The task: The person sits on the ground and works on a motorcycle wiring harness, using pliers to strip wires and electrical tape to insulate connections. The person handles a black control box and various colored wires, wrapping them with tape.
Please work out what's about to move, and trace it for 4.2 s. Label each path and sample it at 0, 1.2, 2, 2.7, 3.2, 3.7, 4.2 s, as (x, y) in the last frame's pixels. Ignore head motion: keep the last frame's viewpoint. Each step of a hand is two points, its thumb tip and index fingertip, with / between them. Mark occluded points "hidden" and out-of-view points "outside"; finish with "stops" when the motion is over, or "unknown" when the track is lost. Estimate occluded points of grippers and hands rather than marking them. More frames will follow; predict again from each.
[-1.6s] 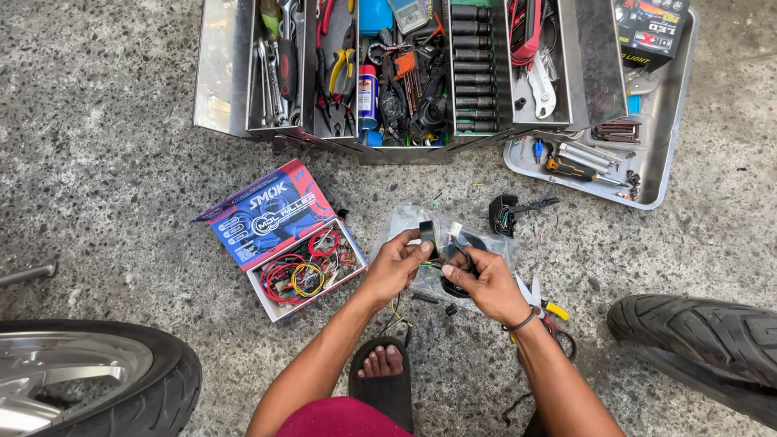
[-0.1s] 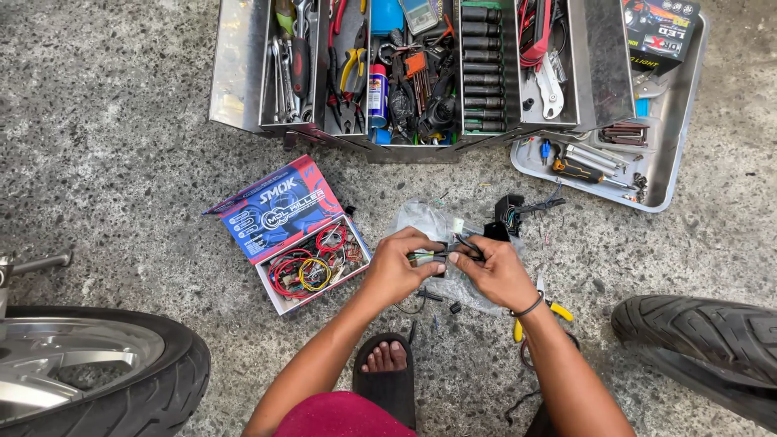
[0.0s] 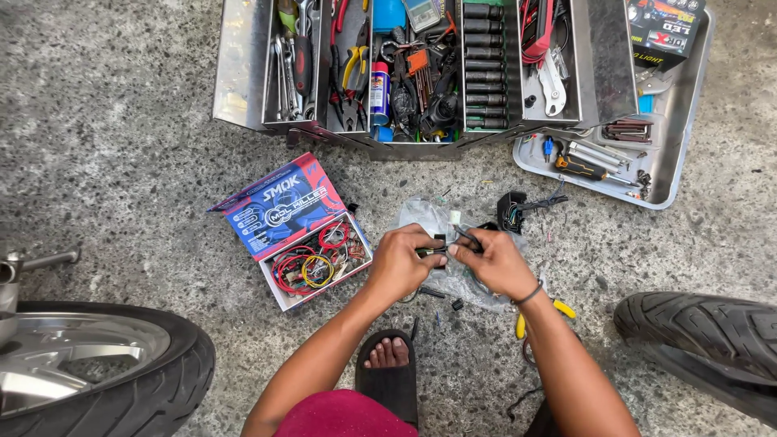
black control box with wiring harness: (469, 244) (475, 247) (467, 250) (489, 254) (564, 261) (570, 253) (586, 236)
roll of black electrical tape: (438, 245) (479, 276) (464, 291) stops
left hand: (443, 259)/(442, 246) (427, 226)/(426, 225) (435, 247)/(429, 227) (441, 231)/(453, 215) (435, 153)/(432, 126) (564, 280)/(586, 213) (597, 275)/(599, 197)
right hand: (454, 251)/(457, 253) (471, 269)/(478, 285) (450, 257)/(452, 235) (482, 231)/(508, 191) (574, 204)/(561, 203) (637, 168)/(607, 162) (598, 277)/(622, 175)

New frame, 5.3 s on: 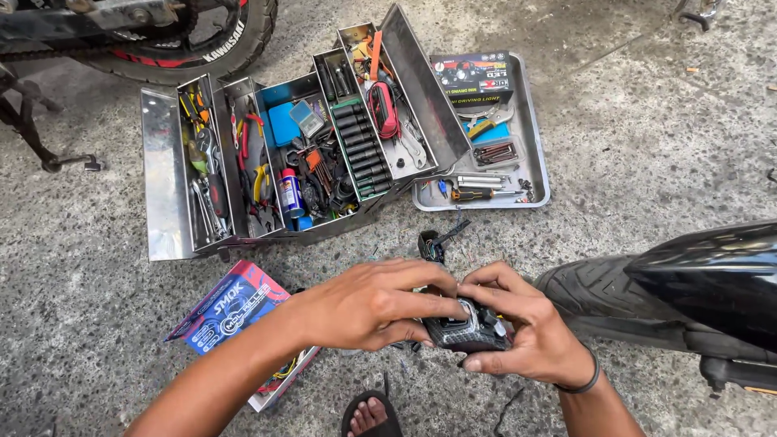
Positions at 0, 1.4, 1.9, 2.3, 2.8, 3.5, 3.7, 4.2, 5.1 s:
black control box with wiring harness: (467, 327) (471, 325) (463, 327) (469, 310) (464, 311) (464, 317) (463, 317) (478, 292) (489, 284)
left hand: (434, 341)/(461, 310) (444, 299)/(460, 282) (427, 334)/(455, 301) (433, 330)/(451, 301) (430, 325)/(453, 299) (431, 335)/(456, 299) (431, 337)/(455, 302) (425, 317)/(431, 287) (434, 301)/(454, 289)
right hand: (471, 367)/(457, 290) (491, 313)/(451, 297) (478, 345)/(453, 283) (471, 340)/(478, 278) (469, 339)/(473, 293) (470, 345)/(477, 293) (468, 346)/(476, 293) (490, 298)/(480, 258) (508, 281)/(485, 244)

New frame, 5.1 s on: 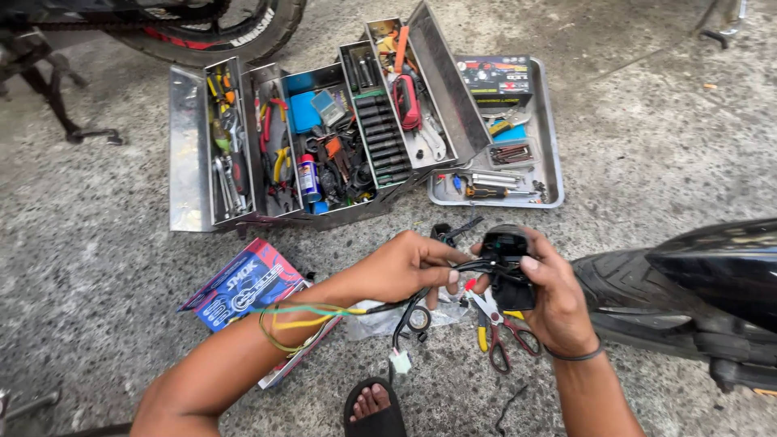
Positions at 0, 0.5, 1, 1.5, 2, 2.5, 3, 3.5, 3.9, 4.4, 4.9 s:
black control box with wiring harness: (507, 265) (557, 244) (565, 235) (572, 235) (523, 249) (490, 267) (486, 274) (480, 278) (476, 268) (477, 274) (483, 316)
left hand: (452, 279)/(472, 269) (374, 201)/(390, 195) (320, 186)/(355, 188) (350, 257)/(353, 235) (375, 257)/(403, 210) (449, 288)/(472, 259) (448, 290)/(472, 262) (445, 291)/(475, 262) (445, 280)/(469, 249) (424, 200)/(436, 161) (395, 213)/(397, 211)
right hand: (527, 262)/(504, 227) (577, 237)/(550, 216) (589, 227)/(552, 208) (595, 228)/(566, 199) (499, 280)/(557, 224) (469, 306)/(510, 258) (468, 315)/(500, 259) (465, 318)/(495, 253) (462, 308)/(483, 245) (478, 289)/(467, 234) (474, 318)/(464, 307)

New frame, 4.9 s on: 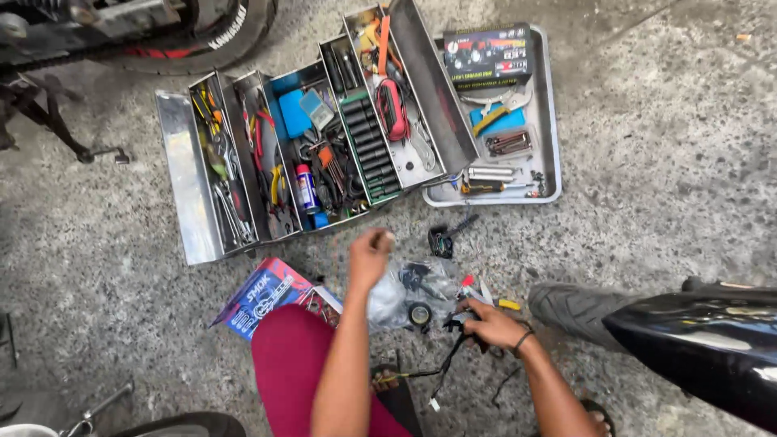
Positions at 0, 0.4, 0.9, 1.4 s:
black control box with wiring harness: (474, 328) (482, 350) (497, 382) (508, 381)
left hand: (387, 236)/(389, 232) (407, 278)/(408, 259) (458, 295)/(455, 291) (450, 293)/(451, 285)
right hand: (464, 332)/(457, 317) (480, 346)/(471, 335) (489, 366)/(494, 371) (510, 366)/(509, 370)

